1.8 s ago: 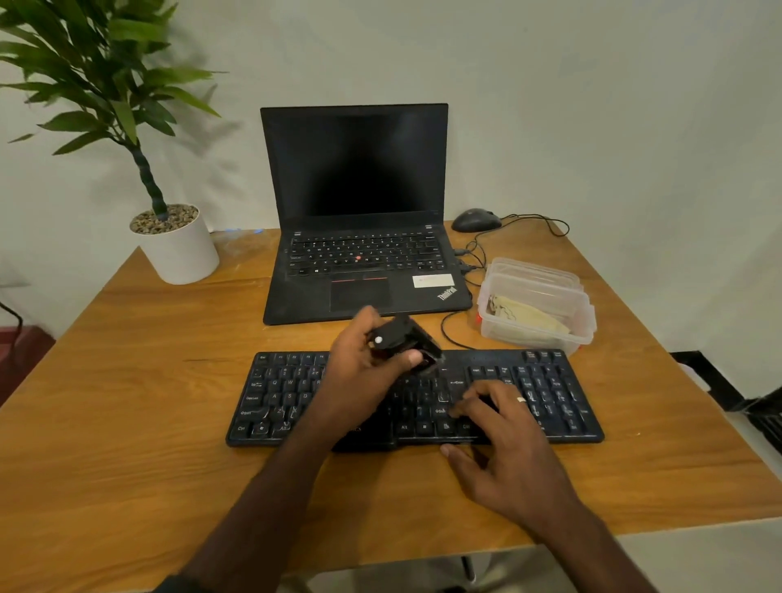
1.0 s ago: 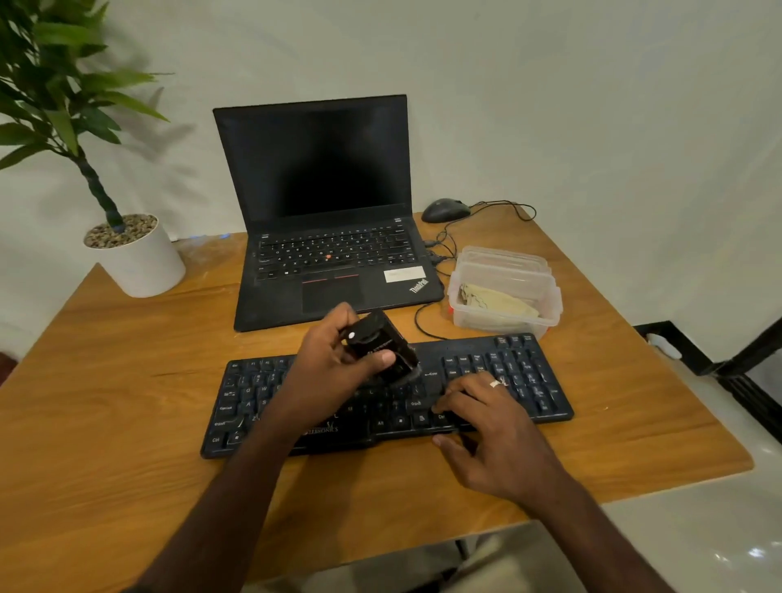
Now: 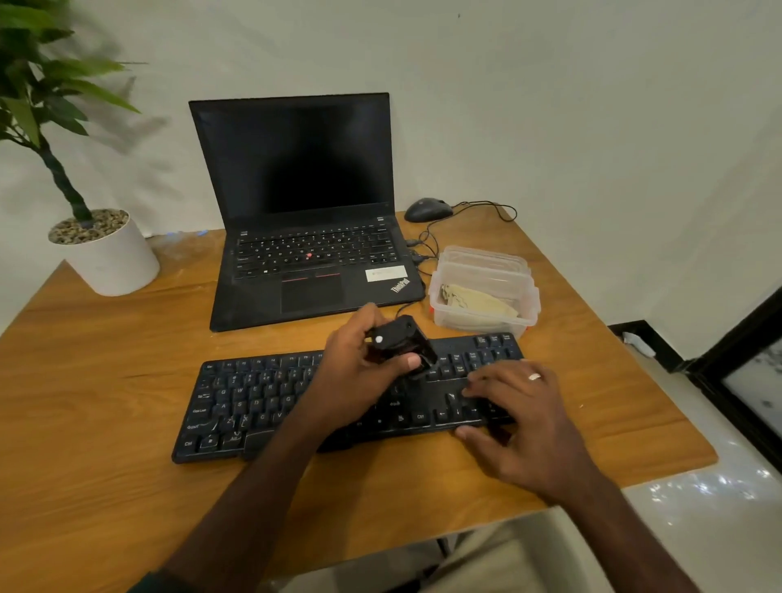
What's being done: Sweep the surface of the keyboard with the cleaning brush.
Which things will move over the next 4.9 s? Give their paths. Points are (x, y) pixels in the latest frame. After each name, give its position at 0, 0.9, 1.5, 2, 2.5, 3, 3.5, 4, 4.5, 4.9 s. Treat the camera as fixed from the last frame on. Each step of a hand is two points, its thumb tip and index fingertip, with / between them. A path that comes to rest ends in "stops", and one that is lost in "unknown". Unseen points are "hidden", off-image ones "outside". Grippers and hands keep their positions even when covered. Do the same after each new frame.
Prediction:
black cleaning brush: (402, 345) (369, 353) (391, 341) (411, 341) (409, 343) (444, 330) (457, 331) (427, 348) (455, 352) (435, 355)
black external keyboard: (358, 395) (297, 407) (295, 407) (301, 404) (295, 406) stops
left hand: (412, 358)/(394, 341) (373, 363)/(354, 347) (398, 354)/(379, 337) (420, 357)/(400, 339) (417, 356)/(398, 340) (454, 345)/(438, 326) (467, 347)/(455, 327) (443, 369)/(423, 348) (469, 369)/(462, 342) (449, 369)/(431, 347)
right hand: (458, 432)/(466, 395) (424, 439)/(452, 359) (425, 437)/(463, 346) (455, 431)/(466, 383) (456, 429)/(464, 397) (459, 427)/(464, 401) (460, 423)/(463, 400) stops

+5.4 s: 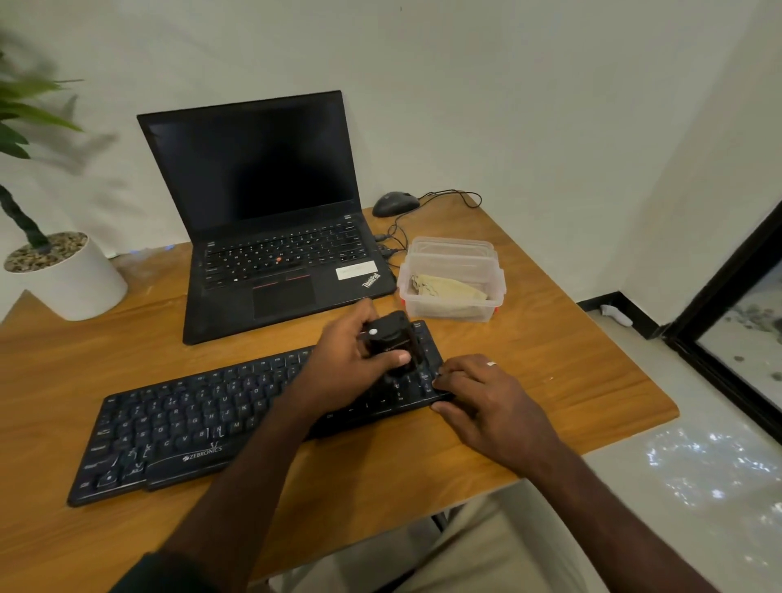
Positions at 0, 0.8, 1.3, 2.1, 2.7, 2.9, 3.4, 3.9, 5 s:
black cleaning brush: (392, 340) (416, 329) (106, 412) (58, 448) (83, 439) (161, 409) (143, 423) (139, 419) (134, 405)
black external keyboard: (269, 408) (281, 403) (307, 393) (319, 388) stops
left hand: (405, 354)/(385, 334) (431, 339)/(413, 320) (113, 425)/(92, 410) (70, 449)/(22, 461) (86, 448)/(57, 444) (168, 420)/(138, 412) (140, 434)/(116, 425) (143, 423)/(117, 416) (139, 414)/(112, 406)
right hand: (436, 403)/(436, 384) (434, 406)/(439, 380) (307, 453)/(298, 407) (330, 435)/(318, 404) stops

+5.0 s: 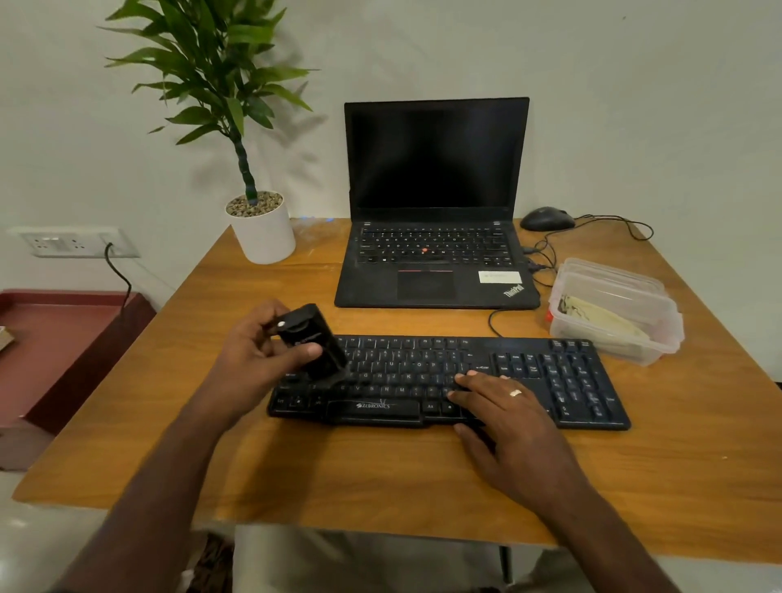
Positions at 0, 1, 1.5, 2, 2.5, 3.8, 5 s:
black cleaning brush: (312, 344) (373, 359) (385, 347) (411, 344) (455, 361) (496, 363) (568, 364)
black external keyboard: (447, 380) (447, 380) (435, 380) (403, 380) (399, 379) (387, 380) (385, 382)
left hand: (314, 352)/(297, 339) (379, 373)/(354, 357) (389, 356)/(368, 343) (415, 358)/(393, 346) (462, 377)/(442, 357) (498, 373)/(480, 351) (572, 379)/(563, 353)
right hand: (458, 429)/(451, 394) (480, 427)/(483, 393) (468, 423)/(481, 371) (448, 426)/(467, 369) (490, 428)/(509, 374) (544, 437)/(556, 413) (548, 432)/(555, 418)

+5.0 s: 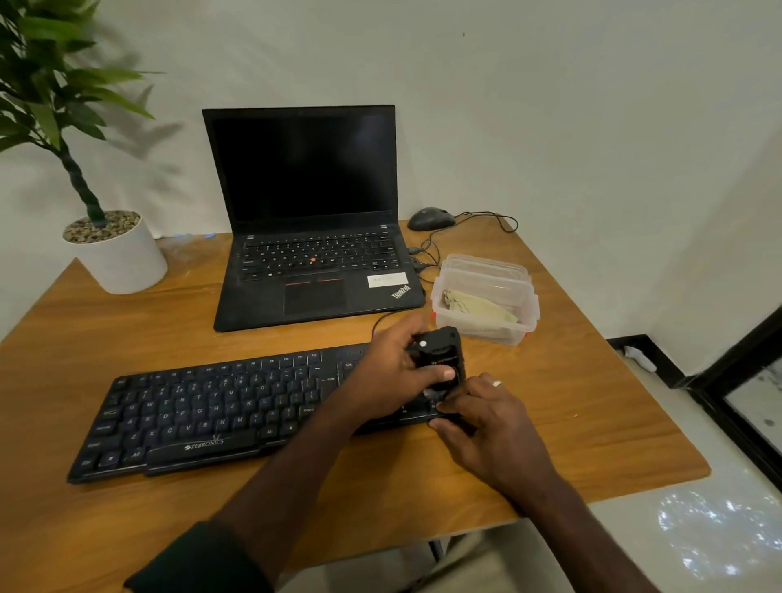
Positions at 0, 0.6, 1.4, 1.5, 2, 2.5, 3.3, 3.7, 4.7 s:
black cleaning brush: (439, 358) (438, 357) (410, 353) (428, 360) (402, 350) (312, 356) (45, 455) outside (120, 415)
black external keyboard: (271, 406) (270, 405) (268, 403) (272, 406) (270, 406) (275, 398) (298, 391) stops
left hand: (444, 371)/(432, 349) (449, 373)/(433, 350) (421, 364)/(403, 344) (440, 372)/(422, 352) (414, 363)/(395, 341) (315, 363)/(294, 350) (51, 469)/(41, 437) outside (113, 415)/(91, 407)
right hand: (433, 424)/(438, 410) (434, 425)/(439, 410) (435, 418)/(440, 406) (436, 417)/(441, 404) (436, 418)/(435, 404) (443, 407)/(439, 391) (333, 433)/(325, 410) (332, 439)/(324, 410) (337, 434)/(330, 408)

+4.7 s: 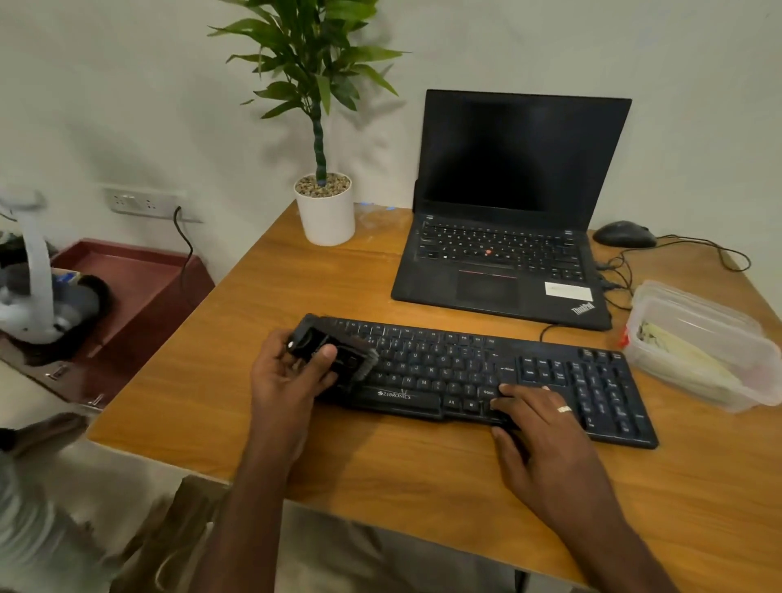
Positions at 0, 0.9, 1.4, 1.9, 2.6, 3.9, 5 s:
black cleaning brush: (334, 351) (385, 371) (366, 363) (394, 371) (460, 376) (566, 390) (665, 409)
left hand: (329, 349)/(316, 337) (399, 374)/(379, 354) (375, 365)/(361, 348) (403, 376)/(388, 357) (465, 389)/(456, 364) (579, 409)/(567, 381) (671, 422)/(686, 390)
right hand: (496, 434)/(495, 406) (496, 433)/(493, 405) (496, 434)/(494, 405) (497, 431)/(493, 403) (531, 437)/(537, 402) (581, 451)/(612, 399) (604, 445)/(654, 388)

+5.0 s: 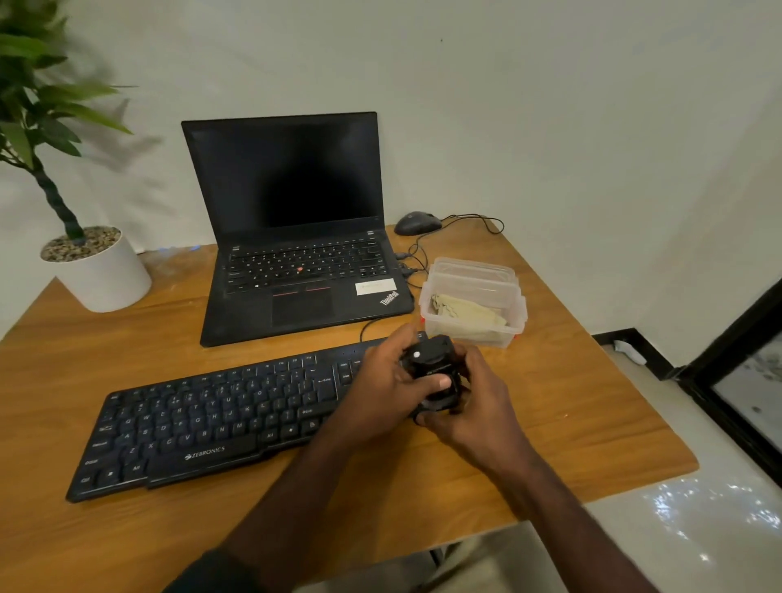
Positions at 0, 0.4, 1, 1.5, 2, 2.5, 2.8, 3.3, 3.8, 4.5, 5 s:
black cleaning brush: (434, 370) (424, 367) (337, 334) (338, 344) (317, 350) (317, 360) (312, 361) (304, 353) (318, 390) (346, 322) (373, 365)
left hand: (444, 378)/(439, 350) (436, 375)/(415, 360) (349, 337)/(331, 284) (337, 364)/(325, 316) (322, 366)/(316, 319) (325, 379)/(314, 335) (314, 372)/(305, 331) (305, 364)/(297, 314) (322, 404)/(318, 354) (355, 339)/(342, 297) (380, 379)/(375, 335)
right hand: (415, 416)/(437, 352) (411, 417)/(439, 344) (394, 416)/(406, 370) (393, 417)/(401, 375) stops

